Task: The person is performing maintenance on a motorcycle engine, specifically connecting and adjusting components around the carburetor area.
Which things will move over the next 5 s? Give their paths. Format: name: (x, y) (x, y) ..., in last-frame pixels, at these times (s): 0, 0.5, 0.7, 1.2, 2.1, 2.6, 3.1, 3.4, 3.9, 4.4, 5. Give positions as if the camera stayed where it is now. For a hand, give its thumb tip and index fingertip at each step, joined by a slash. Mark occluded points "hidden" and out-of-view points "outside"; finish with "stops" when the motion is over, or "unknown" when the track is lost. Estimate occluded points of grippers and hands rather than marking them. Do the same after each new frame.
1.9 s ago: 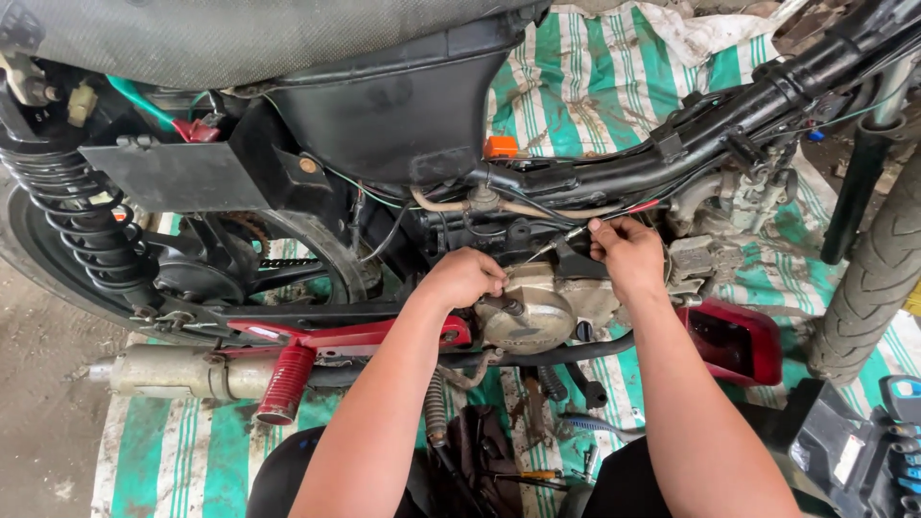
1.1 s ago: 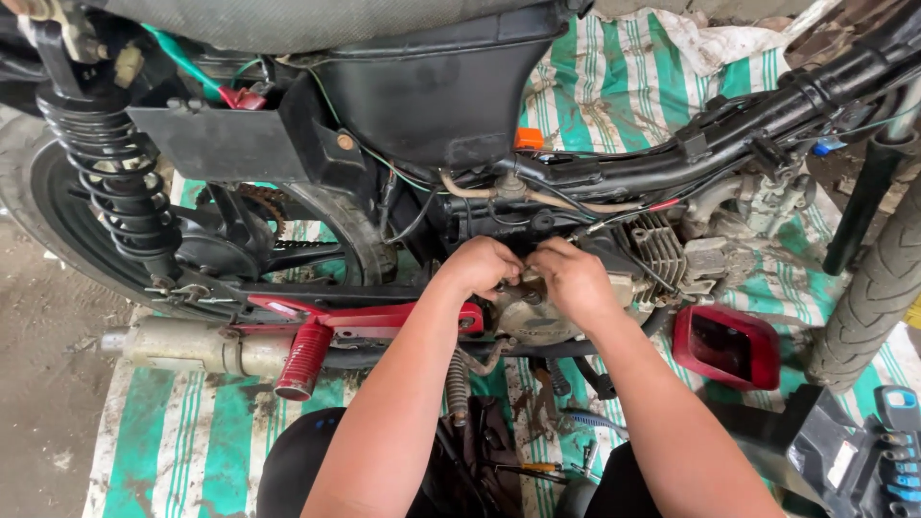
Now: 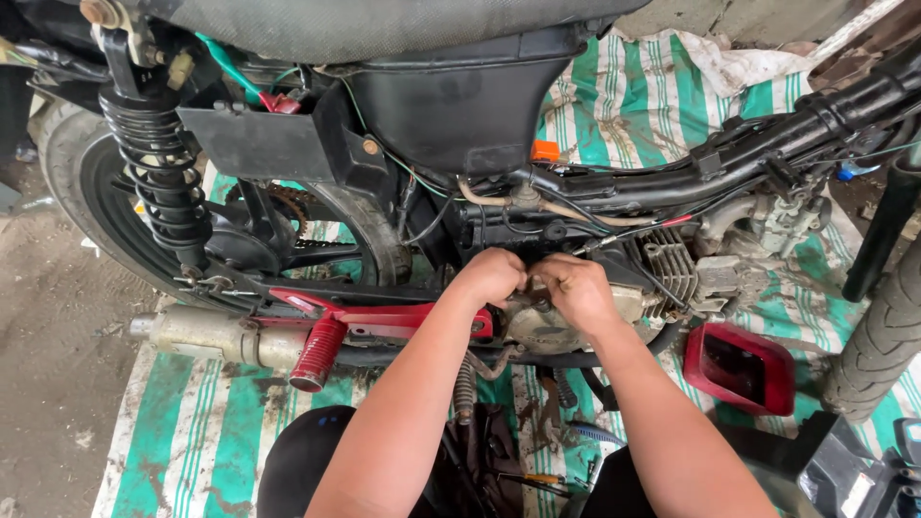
clutch cable with metal adjuster and red band: (607, 240) (602, 238) (598, 236) (587, 243) (612, 235) (590, 238) (588, 236) (586, 238) (601, 239) stops
small metal clutch actuator arm: (535, 299) (522, 297) (521, 294) (514, 291) (531, 284) hidden hidden hidden (532, 298) hidden hidden
left hand: (526, 277)/(530, 280) (547, 311)/(509, 303) (525, 304)/(506, 294) (507, 293)/(498, 282) (524, 277)/(519, 272) (531, 265)/(529, 263) (541, 263)/(543, 258) (552, 252)/(549, 255) (498, 265)/(507, 256) (548, 261)/(550, 262) (563, 256)/(558, 257)
right hand: (541, 272)/(531, 277) (531, 269)/(524, 268) (527, 268)/(520, 269) (528, 275)/(518, 275) (566, 269)/(557, 248) (603, 258)/(611, 245) (598, 258)/(606, 243) (593, 262)/(606, 245) (605, 262)/(607, 254) stops

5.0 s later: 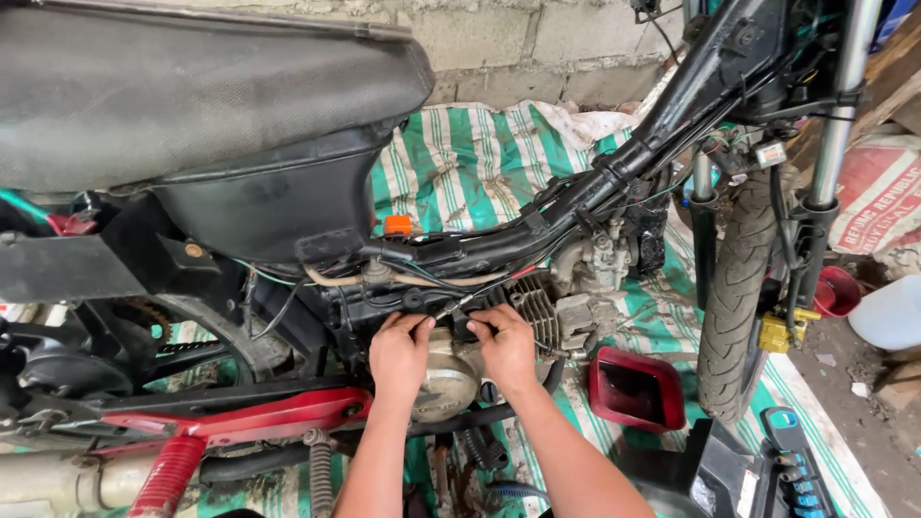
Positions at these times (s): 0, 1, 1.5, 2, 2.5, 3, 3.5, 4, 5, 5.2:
left hand: (431, 322)/(428, 322) (429, 321)/(428, 318) (437, 321)/(432, 317) (428, 322)/(425, 323) (416, 328)/(415, 328) (411, 322)/(412, 325) (417, 326)/(415, 337) (408, 333)/(410, 347) stops

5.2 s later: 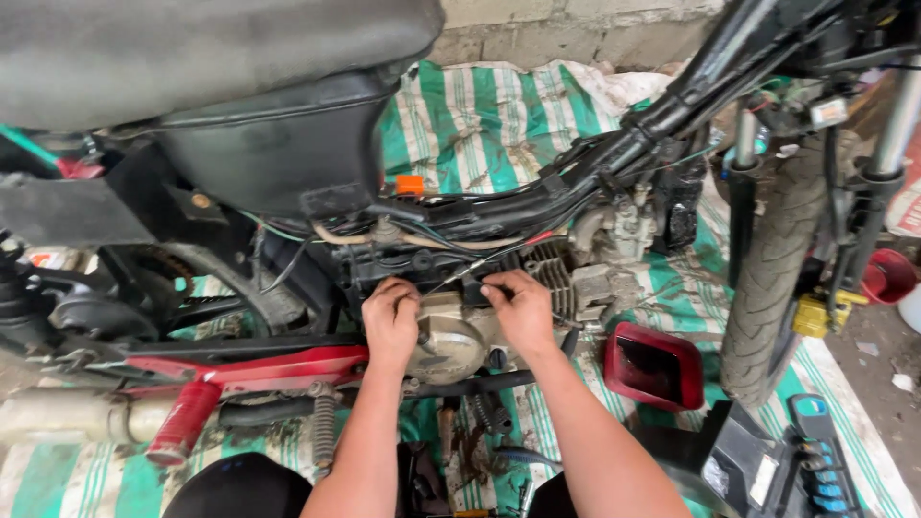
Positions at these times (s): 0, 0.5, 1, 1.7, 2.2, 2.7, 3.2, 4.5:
left hand: (411, 295)/(415, 311) (402, 295)/(416, 312) (406, 295)/(417, 314) (352, 289)/(388, 289) (333, 289)/(376, 275) (366, 281)/(390, 280) (365, 282)/(392, 283) (319, 310)/(384, 285)
right hand: (485, 285)/(484, 280) (488, 284)/(485, 281) (487, 285)/(486, 282) (456, 290)/(451, 281) (433, 294)/(422, 297) (429, 298)/(420, 296) (409, 311)/(402, 315) (407, 313)/(408, 324)

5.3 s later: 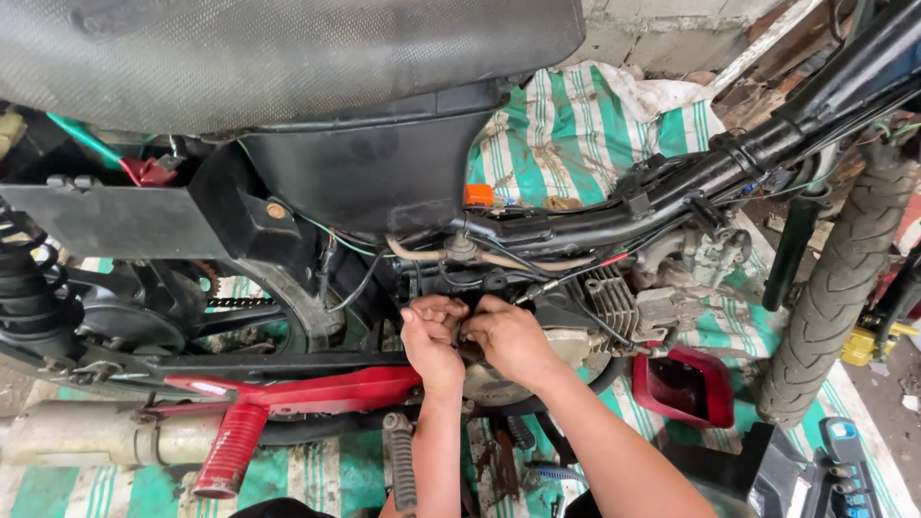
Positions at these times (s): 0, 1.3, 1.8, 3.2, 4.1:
left hand: (401, 312)/(446, 301) (459, 346)/(451, 339) (457, 344)/(453, 337) (448, 336)/(449, 326) (445, 335)/(447, 327)
right hand: (464, 331)/(468, 338) (493, 301)/(496, 304) (491, 306)/(491, 309) (480, 306)/(481, 309) (478, 306)/(479, 308)

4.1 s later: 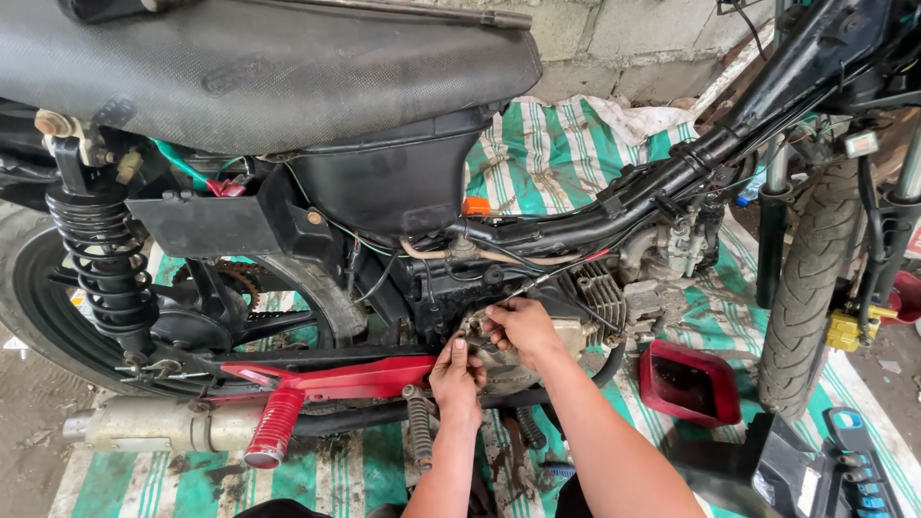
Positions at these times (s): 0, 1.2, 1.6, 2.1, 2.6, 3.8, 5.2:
left hand: (459, 339)/(461, 333) (460, 340)/(462, 334) (460, 340)/(463, 333) (484, 324)/(463, 310) (523, 303)/(509, 291) (444, 339)/(447, 319) (465, 339)/(458, 324)
right hand: (486, 309)/(488, 313) (491, 307)/(490, 313) (491, 306)/(490, 312) (544, 285)/(543, 286) (557, 271)/(560, 276) (545, 279)/(551, 283) (545, 286)/(548, 288)

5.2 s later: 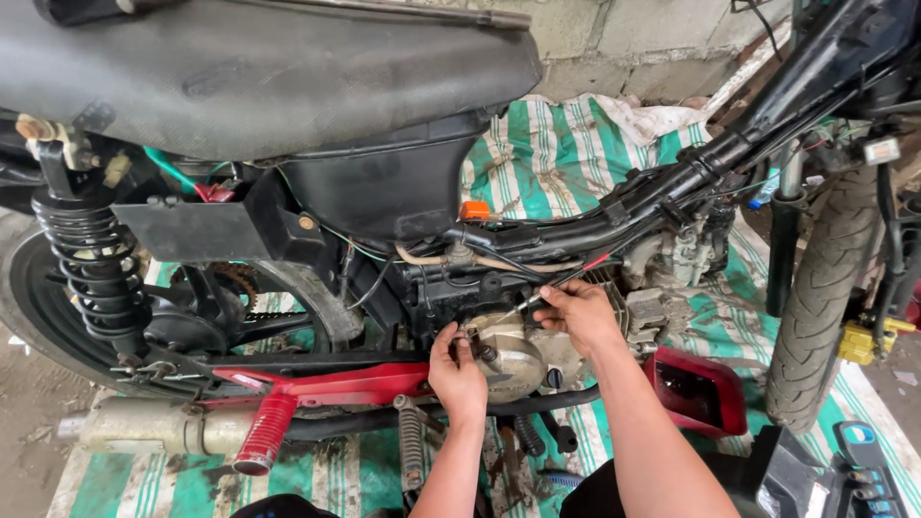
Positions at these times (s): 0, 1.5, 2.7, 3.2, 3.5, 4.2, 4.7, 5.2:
left hand: (458, 344)/(453, 328) (453, 350)/(453, 342) (452, 353)/(458, 346) (459, 344)/(459, 336) (457, 344)/(459, 336) (553, 383)/(546, 353) (438, 362)/(451, 326) (450, 347)/(462, 330)

